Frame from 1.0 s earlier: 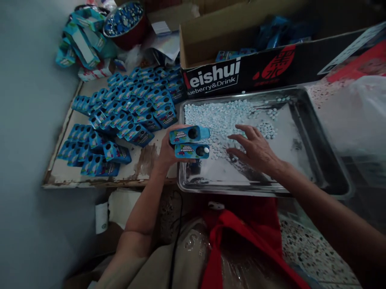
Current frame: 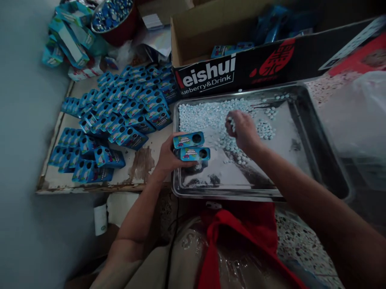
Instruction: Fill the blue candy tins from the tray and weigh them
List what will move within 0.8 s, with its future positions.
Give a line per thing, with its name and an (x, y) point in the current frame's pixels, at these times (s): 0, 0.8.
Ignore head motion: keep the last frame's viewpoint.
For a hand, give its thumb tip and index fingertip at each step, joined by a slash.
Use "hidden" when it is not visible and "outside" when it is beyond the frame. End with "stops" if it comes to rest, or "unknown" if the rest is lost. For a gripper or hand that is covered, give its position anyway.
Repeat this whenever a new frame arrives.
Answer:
pair of blue candy tins: (192, 149) (204, 137)
left hand: (198, 168)/(186, 138) (214, 151)/(196, 134)

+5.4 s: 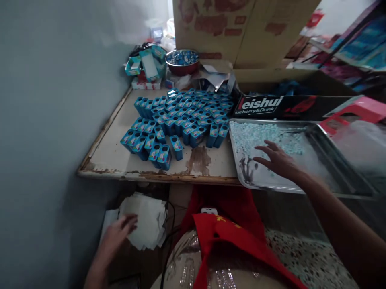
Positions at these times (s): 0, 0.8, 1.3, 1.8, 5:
pair of blue candy tins: (217, 133) (219, 136) (210, 133) (207, 132) (209, 129)
bunch of blue candy tins: (165, 153) (164, 152) (176, 140) (170, 136) (171, 135)
left hand: (145, 213)/(139, 216) (176, 160)/(143, 148) (191, 151)/(163, 137) (188, 147)/(158, 136) (201, 154)/(197, 145)
right hand: (256, 160)/(256, 151) (220, 147)/(228, 127) (200, 142)/(220, 130) (209, 145)/(211, 135) unknown

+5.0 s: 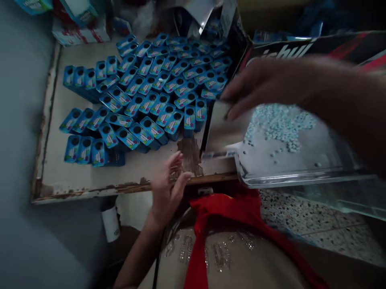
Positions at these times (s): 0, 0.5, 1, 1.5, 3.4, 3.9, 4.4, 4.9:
steel tray of candies: (305, 140) (305, 140) (305, 140) (305, 140) (318, 128) (309, 125) stops
blue candy tin: (210, 97) (210, 97) (210, 97) (210, 97) (210, 97) (210, 97) (212, 97) (233, 129)
left hand: (188, 170)/(181, 152) (212, 148)/(205, 147) (205, 149)/(197, 144) (206, 148)/(199, 144) (257, 169)/(246, 148) (184, 171)/(181, 166) (179, 159)/(177, 157) (176, 157)/(173, 155)

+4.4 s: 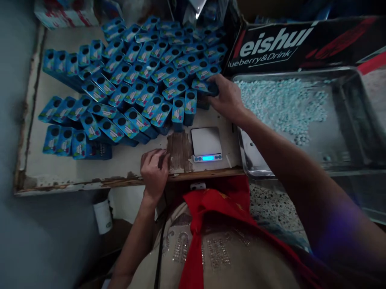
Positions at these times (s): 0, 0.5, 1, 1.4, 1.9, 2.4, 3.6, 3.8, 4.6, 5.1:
blue candy tin: (204, 91) (223, 125) (210, 134) (211, 135) (211, 135) (211, 135) (278, 91) (281, 87) (213, 135) (215, 136)
handful of pale blue candies: hidden hidden hidden hidden (256, 122) (286, 131) (249, 117) (253, 116) (270, 112) (286, 107)
left hand: (167, 155)/(166, 153) (165, 153)/(163, 151) (166, 152)/(163, 151) (163, 152)/(158, 150) (164, 153)/(161, 152) (169, 153)/(163, 148) (267, 94)/(274, 96) (266, 90)/(276, 92) (215, 143)/(198, 128) (200, 147)/(187, 134)
right hand: (203, 98)/(204, 85) (223, 130)/(224, 115) (218, 140)/(213, 120) (240, 121)/(240, 105) (244, 117)/(260, 118) (276, 122)/(280, 126) (260, 99)/(254, 106) unknown

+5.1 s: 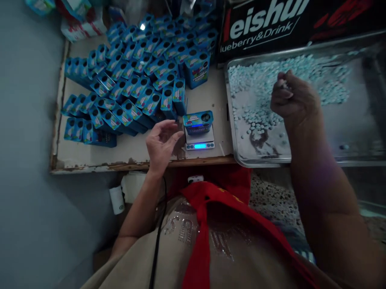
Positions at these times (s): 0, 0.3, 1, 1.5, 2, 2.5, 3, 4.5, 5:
blue candy tin: (198, 122) (198, 122) (198, 122) (215, 119) (247, 85) (197, 122) (197, 124) (197, 124) (180, 132)
handful of pale blue candies: (284, 88) (270, 97) (270, 96) (255, 102) (241, 106) (253, 103) (258, 109) hidden hidden
left hand: (184, 134)/(174, 122) (174, 129)/(165, 121) (185, 134)/(172, 120) (211, 122)/(209, 111) (236, 88)/(249, 78) (202, 128)/(188, 115) (181, 135)/(171, 121) (186, 137)/(175, 124) (182, 141)/(177, 128)
right hand: (281, 77)/(281, 78) (269, 90)/(271, 87) (267, 88)/(263, 84) (256, 82)/(251, 83) (247, 82)/(239, 90) (244, 93)/(247, 88) (246, 101)/(253, 97) (206, 108)/(203, 105) unknown

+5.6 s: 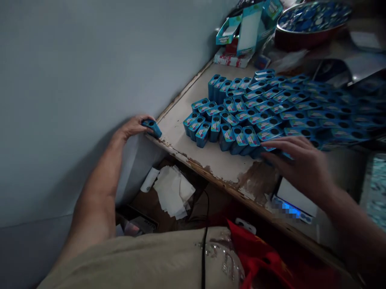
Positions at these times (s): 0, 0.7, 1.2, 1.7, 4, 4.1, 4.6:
blue candy tin: hidden (208, 151) (300, 180) (288, 174) (327, 168) (316, 172) (328, 180)
left hand: (161, 127)/(153, 119) (150, 119)/(143, 110) (192, 134)/(189, 126) unknown
right hand: (264, 152)/(257, 149) (216, 150)/(220, 154) (322, 190)/(321, 191) (385, 223)/outside outside outside outside

